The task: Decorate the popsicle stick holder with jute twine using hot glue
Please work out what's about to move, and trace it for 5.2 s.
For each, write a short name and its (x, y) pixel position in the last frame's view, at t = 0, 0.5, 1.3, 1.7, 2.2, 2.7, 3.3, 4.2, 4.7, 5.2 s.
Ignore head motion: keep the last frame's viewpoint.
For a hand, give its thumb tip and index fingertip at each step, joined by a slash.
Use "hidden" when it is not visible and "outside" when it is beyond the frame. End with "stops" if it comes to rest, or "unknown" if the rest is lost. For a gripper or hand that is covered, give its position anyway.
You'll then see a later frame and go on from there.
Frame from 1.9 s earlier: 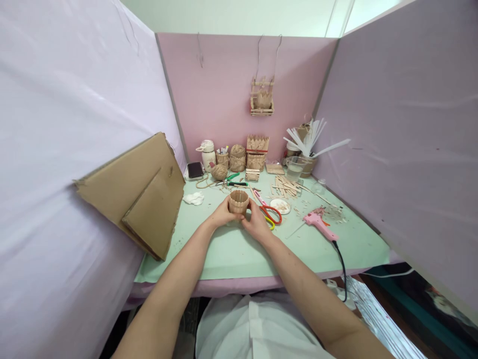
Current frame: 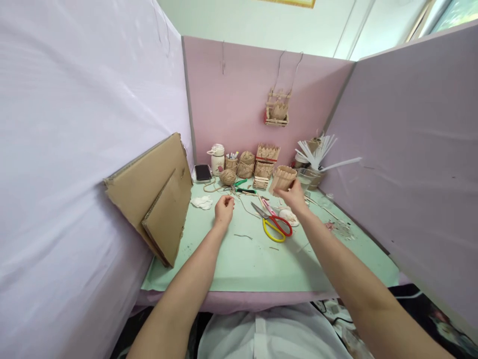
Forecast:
round popsicle stick holder: (283, 181) (278, 187) (277, 191) stops
small slatted popsicle stick rack: (261, 183) (261, 183) (261, 183) (260, 184) (260, 186) (260, 186) (259, 183) (263, 170) stops
left hand: (233, 199)/(233, 199) (237, 202)/(237, 203) (243, 206)/(244, 209) (246, 208)/(247, 213) (246, 209)/(247, 214) (246, 209)/(248, 214) stops

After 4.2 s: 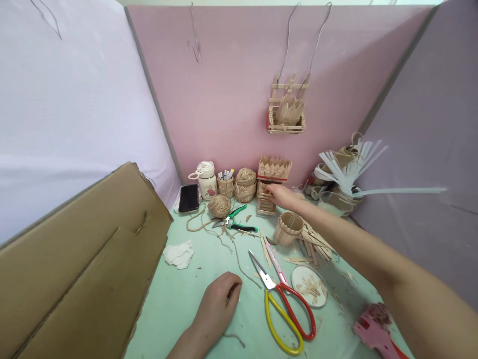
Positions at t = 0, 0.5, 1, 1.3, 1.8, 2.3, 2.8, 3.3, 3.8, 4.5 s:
small slatted popsicle stick rack: (267, 200) (262, 203) (262, 203) (262, 203) (262, 203) (262, 203) (262, 203) (263, 203) (262, 207) (257, 225)
left hand: (237, 284)/(242, 289) (239, 286)/(244, 290) (237, 290)/(244, 295) (238, 290)/(244, 295) (239, 291)/(244, 296) (239, 290)/(244, 297) (239, 290)/(244, 296) (239, 290)/(245, 296) (239, 291)/(244, 298) (240, 294)/(245, 298)
right hand: (271, 197)/(265, 194) (256, 195)/(256, 195) (235, 198)/(236, 198) (238, 170)/(240, 169) (248, 165)/(246, 168) (247, 163)/(244, 159) (278, 188)/(280, 192) (274, 192)/(276, 199) (271, 196)/(273, 200) (235, 202)/(237, 200)

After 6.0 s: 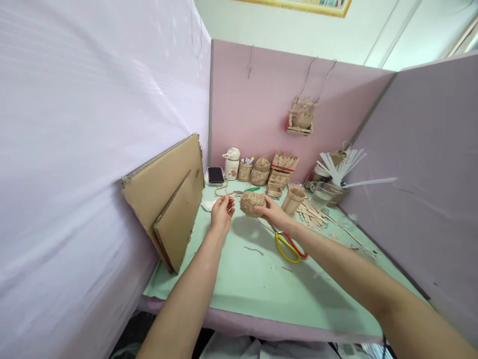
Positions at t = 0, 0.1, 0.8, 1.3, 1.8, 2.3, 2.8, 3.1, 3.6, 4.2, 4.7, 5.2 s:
ball of jute twine: (252, 204) (252, 207) (234, 198) (238, 204) (239, 207) (243, 206) (237, 203) (243, 211) (233, 199) (249, 181) stops
left hand: (228, 194)/(229, 197) (224, 193)/(226, 195) (231, 191)/(228, 193) (227, 193)/(240, 197) (231, 194)/(242, 202) (235, 193)/(251, 201) (226, 191)/(247, 199) (237, 197)/(251, 206) (224, 197)/(235, 196) (224, 196)/(229, 197) (220, 195)/(222, 196) (273, 227)/(270, 228)
right hand: (254, 206)/(253, 195) (254, 209)/(250, 198) (244, 202)/(241, 209) (261, 177)/(256, 182) (374, 150)/(363, 147) (319, 180)/(317, 173) (258, 212)/(269, 219) (331, 149)/(332, 164) (426, 152)/(425, 165) (403, 186)/(384, 210) (249, 192)/(253, 189) (269, 193)/(266, 194)

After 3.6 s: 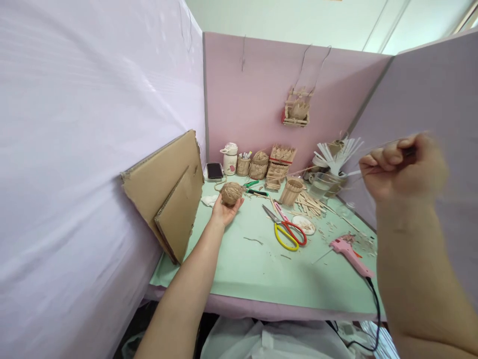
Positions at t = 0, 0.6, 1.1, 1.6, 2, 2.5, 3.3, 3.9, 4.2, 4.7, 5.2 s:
ball of jute twine: (232, 193) (247, 175) stops
left hand: (223, 191)/(233, 190) (222, 191)/(227, 191) (219, 190)/(220, 191) (270, 218)/(268, 219) (254, 200)/(252, 202) (257, 203)/(257, 206) (261, 218)/(258, 221) (255, 209)/(254, 210) (255, 207)/(254, 207) (255, 209)/(256, 209) (256, 205)/(254, 207)
right hand: (412, 136)/(409, 149) (379, 167)/(364, 191) (246, 186)/(250, 182) (266, 186)/(263, 187) (261, 197)/(256, 211) (255, 207)/(252, 215) (256, 210)/(254, 214) (263, 203)/(263, 207) (260, 206)/(257, 207) (258, 207)/(256, 209) (256, 208)/(251, 207)

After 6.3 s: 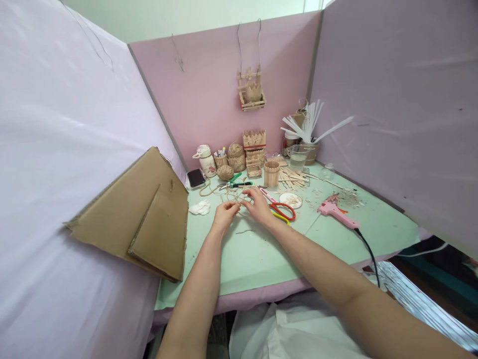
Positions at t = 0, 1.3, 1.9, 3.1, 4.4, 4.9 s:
right hand: (243, 200)/(242, 194) (241, 201)/(242, 204) (242, 202)/(241, 205) (254, 189)/(254, 191) (242, 199)/(242, 201) (241, 199)/(242, 201)

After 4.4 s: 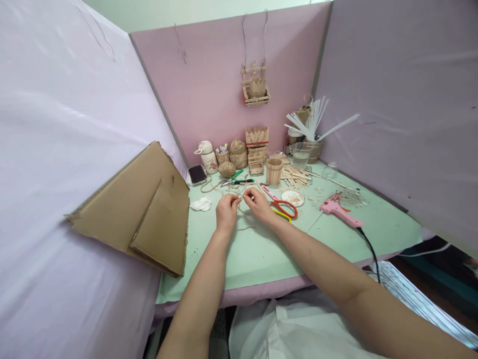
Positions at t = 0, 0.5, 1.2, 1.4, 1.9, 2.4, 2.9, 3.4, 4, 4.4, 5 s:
right hand: (244, 195)/(244, 198) (243, 195)/(244, 198) (244, 196)/(245, 199) (244, 196)/(244, 199) (244, 196)/(244, 199) (242, 196)/(243, 200) (243, 196)/(243, 200) (243, 197)/(242, 199) (242, 201)/(241, 201) (241, 197)/(243, 200) (251, 187)/(253, 192)

